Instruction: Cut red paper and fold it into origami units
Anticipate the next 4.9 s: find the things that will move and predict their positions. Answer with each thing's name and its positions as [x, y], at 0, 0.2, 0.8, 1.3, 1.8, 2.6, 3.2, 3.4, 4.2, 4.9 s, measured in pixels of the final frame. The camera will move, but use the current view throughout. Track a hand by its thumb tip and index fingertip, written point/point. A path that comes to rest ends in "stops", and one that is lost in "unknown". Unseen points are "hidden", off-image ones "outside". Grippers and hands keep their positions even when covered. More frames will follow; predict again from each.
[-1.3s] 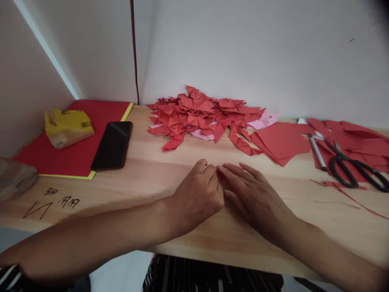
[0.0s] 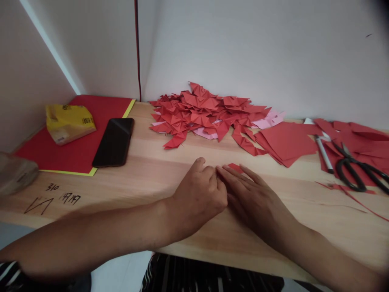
left hand: [217, 182]/[217, 182] [216, 180]/[214, 184] [218, 172]/[213, 174] [220, 168]/[218, 172] [224, 172]/[222, 171] [221, 169]/[224, 172] [217, 173]/[228, 172] [218, 173]/[228, 174] [222, 175]/[225, 175] [223, 170]/[219, 173]
right hand: [230, 188]/[217, 172] [237, 182]/[228, 164] [235, 171]/[225, 167] [232, 169]/[228, 170] [230, 171]/[227, 173] [231, 171]/[228, 174] [232, 171]/[227, 172] [233, 170]/[228, 175] [233, 173]/[231, 179] [229, 170]/[230, 174]

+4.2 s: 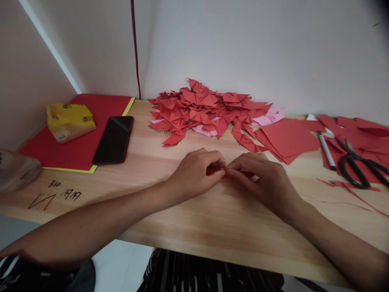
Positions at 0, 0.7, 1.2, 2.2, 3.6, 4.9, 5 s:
folded red paper strip: [226, 173] [224, 164] [222, 163] [225, 163] hidden [227, 164] [228, 164]
left hand: [220, 172]/[224, 172] [222, 167]/[218, 170] [218, 164]/[216, 168] [221, 163]/[218, 164] [220, 164]/[218, 167] [218, 173]/[216, 174] [219, 174]/[216, 174]
right hand: [231, 170]/[229, 176] [227, 167]/[228, 171] [227, 165]/[229, 170] [229, 167]/[225, 164] [225, 180]/[222, 166] stops

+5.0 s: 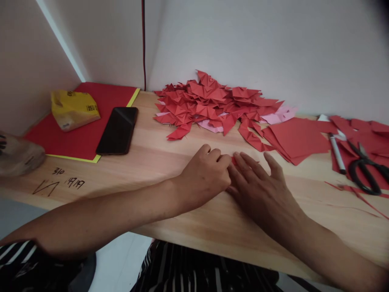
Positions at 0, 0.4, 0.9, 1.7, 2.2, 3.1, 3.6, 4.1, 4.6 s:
right hand: [229, 179]/[228, 162] [230, 177]/[232, 161] [231, 176]/[229, 161] [234, 172]/[236, 156] [232, 176]/[231, 158] [230, 178]/[227, 160] [235, 171]/[230, 162] [233, 164]/[235, 168] [242, 163]/[243, 169]

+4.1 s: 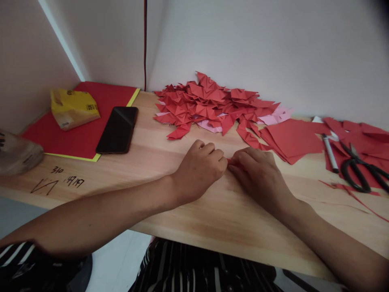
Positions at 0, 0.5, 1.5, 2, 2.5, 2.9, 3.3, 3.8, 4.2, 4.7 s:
left hand: [219, 163]/[217, 166] [225, 162]/[225, 164] [221, 165]/[224, 162] [222, 168]/[224, 163] [220, 170]/[221, 166] [221, 168]/[222, 165] [227, 175]/[225, 174] [224, 174]/[222, 175] [219, 172]/[216, 175] [220, 174]/[217, 178]
right hand: [232, 163]/[234, 167] [240, 161]/[242, 167] [236, 157]/[233, 158] [231, 172]/[226, 158] [226, 185]/[233, 159] [228, 185]/[238, 159] [229, 186]/[236, 160] [231, 195]/[233, 169] [233, 192]/[238, 168] [231, 190]/[231, 169]

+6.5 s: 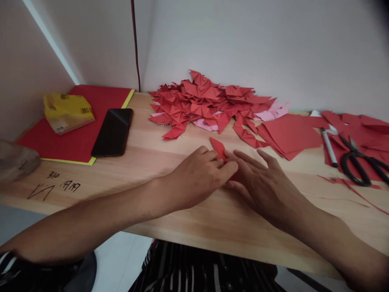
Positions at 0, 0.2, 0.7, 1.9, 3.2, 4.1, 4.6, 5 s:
left hand: [224, 173]/[225, 171] [220, 173]/[223, 171] [218, 173]/[224, 170] [215, 159]/[222, 160] unknown
right hand: [231, 179]/[227, 161] [231, 177]/[225, 152] [234, 191]/[229, 172] [235, 172]/[228, 170] [235, 180]/[229, 168] [238, 173]/[229, 161] [235, 169]/[232, 167] [232, 170]/[227, 168]

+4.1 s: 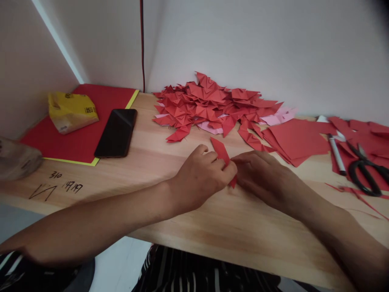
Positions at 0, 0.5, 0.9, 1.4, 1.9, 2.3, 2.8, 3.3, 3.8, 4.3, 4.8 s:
folded red paper strip: [226, 161] [225, 157] [223, 158] [223, 159] [221, 162] [220, 163] [220, 163] [216, 161] [217, 160] stops
left hand: [221, 169]/[225, 170] [221, 171]/[221, 175] [221, 171]/[220, 177] [218, 183]/[222, 184] [219, 184]/[217, 186] [221, 193]/[218, 195] [204, 204]/[218, 201] [205, 198]/[218, 198] [205, 206]/[215, 205] [217, 193]/[220, 197] [221, 195]/[223, 191]
right hand: [243, 178]/[234, 166] [241, 175]/[237, 173] [237, 175]/[232, 174] [237, 173]/[233, 174] [236, 173]/[232, 176] [236, 177]/[232, 178] [233, 173]/[231, 178] [231, 168]/[234, 174] stops

